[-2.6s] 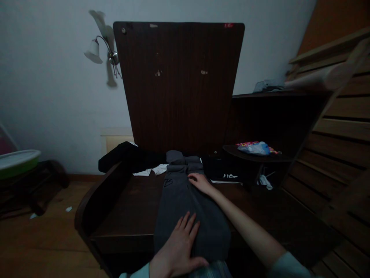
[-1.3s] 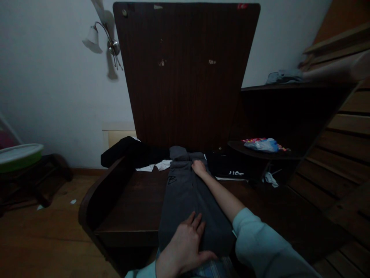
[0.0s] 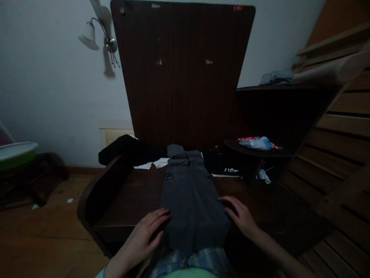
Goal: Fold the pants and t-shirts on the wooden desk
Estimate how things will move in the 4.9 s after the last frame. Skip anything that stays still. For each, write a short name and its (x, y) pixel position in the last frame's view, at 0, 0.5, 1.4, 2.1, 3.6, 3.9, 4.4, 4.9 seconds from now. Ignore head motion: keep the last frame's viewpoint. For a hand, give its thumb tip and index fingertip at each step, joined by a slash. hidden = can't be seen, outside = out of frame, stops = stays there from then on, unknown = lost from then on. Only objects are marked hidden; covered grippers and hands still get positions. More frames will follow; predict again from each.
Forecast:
gray printed t-shirt: (190, 199) (190, 201) (195, 204) (190, 184) (191, 186) (192, 191) stops
left hand: (162, 233)/(172, 217) (150, 235)/(172, 225) (170, 232)/(165, 242) (170, 172)/(169, 175) (165, 204)/(167, 200) (168, 211)/(170, 204) (166, 174)/(164, 180) (166, 183)/(165, 184)
right hand: (223, 207)/(218, 200) (226, 240)/(220, 234) (273, 268)/(249, 242) (210, 176)/(213, 179) (224, 210)/(224, 208) (226, 207)/(225, 209) (212, 174)/(212, 178) (212, 183)/(211, 181)

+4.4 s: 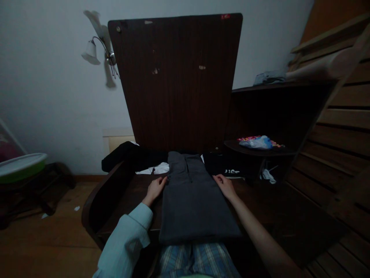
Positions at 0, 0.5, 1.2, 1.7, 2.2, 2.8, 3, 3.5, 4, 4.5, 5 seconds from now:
gray printed t-shirt: (193, 195) (192, 198) (192, 195) (192, 196) (193, 195) (192, 195) (193, 195) (166, 194) (165, 190) (161, 200) (179, 198)
left hand: (167, 180)/(165, 186) (167, 189)/(166, 190) (166, 186)/(168, 184) (171, 187)/(169, 180) (167, 215)/(165, 202) (172, 238)/(173, 220) (164, 238)/(172, 225) (140, 199)/(144, 193) (180, 209)/(183, 195) (162, 232)/(172, 213) (172, 234)/(180, 213)
right hand: (213, 178)/(213, 182) (213, 187)/(212, 186) (215, 186)/(213, 181) (214, 185)/(216, 184) (226, 210)/(223, 204) (225, 210)/(225, 201) (224, 209)/(224, 198) (206, 223)/(203, 215) (200, 194)/(199, 194) (197, 172)/(195, 172) (224, 178)/(221, 176)

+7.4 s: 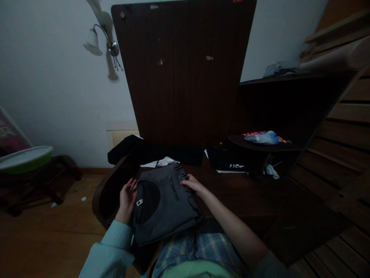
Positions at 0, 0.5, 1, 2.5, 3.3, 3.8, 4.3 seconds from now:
gray printed t-shirt: (166, 202) (188, 184) (182, 194) (191, 188) stops
left hand: (132, 185)/(133, 180) (135, 184)/(136, 181) (151, 184)/(150, 193) (165, 205)/(164, 206) (168, 201)/(167, 203) (168, 197)/(166, 202) (169, 190)/(166, 195)
right hand: (181, 183)/(183, 178) (205, 180)/(206, 180) (214, 179)/(216, 183) (226, 192)/(227, 196) (223, 199)/(219, 196) (217, 192)/(214, 195) (212, 187)/(212, 191)

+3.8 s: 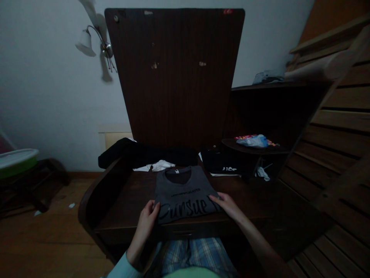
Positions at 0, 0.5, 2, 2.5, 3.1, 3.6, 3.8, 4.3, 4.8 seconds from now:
left hand: (161, 203)/(159, 208) (162, 196)/(159, 200) (159, 188)/(157, 187) (160, 191)/(158, 188) (158, 186)/(157, 184) (161, 183)/(159, 178) (157, 181)/(155, 176) (156, 172)/(155, 177) (160, 173)/(157, 170)
right hand: (210, 196)/(208, 199) (206, 191)/(206, 195) (211, 181)/(208, 188) (204, 185)/(205, 187) (202, 181)/(203, 184) (204, 177)/(204, 179) (204, 177)/(204, 178) (201, 170)/(204, 178) (203, 171)/(202, 172)

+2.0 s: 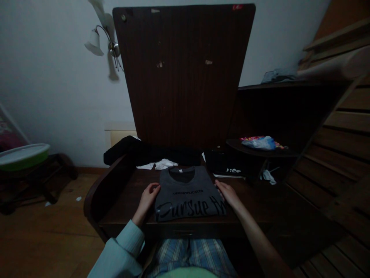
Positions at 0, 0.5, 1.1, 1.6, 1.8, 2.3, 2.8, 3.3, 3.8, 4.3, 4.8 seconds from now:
left hand: (161, 186)/(160, 186) (162, 190)/(161, 186) (160, 184)/(159, 182) (163, 181)/(161, 176) (159, 179)/(158, 174) (159, 170)/(158, 176) (162, 172)/(159, 168) (161, 173)/(159, 168) (162, 173)/(160, 170) (164, 174)/(164, 170) (162, 172)/(159, 171)
right hand: (214, 181)/(211, 189) (207, 185)/(207, 187) (204, 181)/(206, 185) (207, 178)/(207, 180) (207, 178)/(207, 178) (204, 170)/(206, 179) (206, 171)/(205, 173) (207, 172)/(207, 169) stops

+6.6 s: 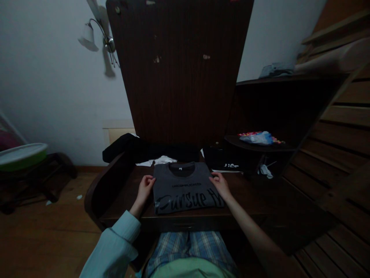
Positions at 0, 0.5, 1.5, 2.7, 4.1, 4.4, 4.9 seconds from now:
left hand: (157, 178)/(153, 178) (155, 191)/(153, 187) (158, 201)/(155, 186) (159, 209)/(158, 216) (155, 202)/(151, 206) (152, 209)/(151, 211) (154, 212)/(158, 217)
right hand: (208, 177)/(210, 176) (214, 187)/(212, 182) (219, 203)/(216, 189) (218, 203)/(216, 189) (222, 195)/(221, 181) (222, 203)/(219, 188) (223, 207)/(218, 192)

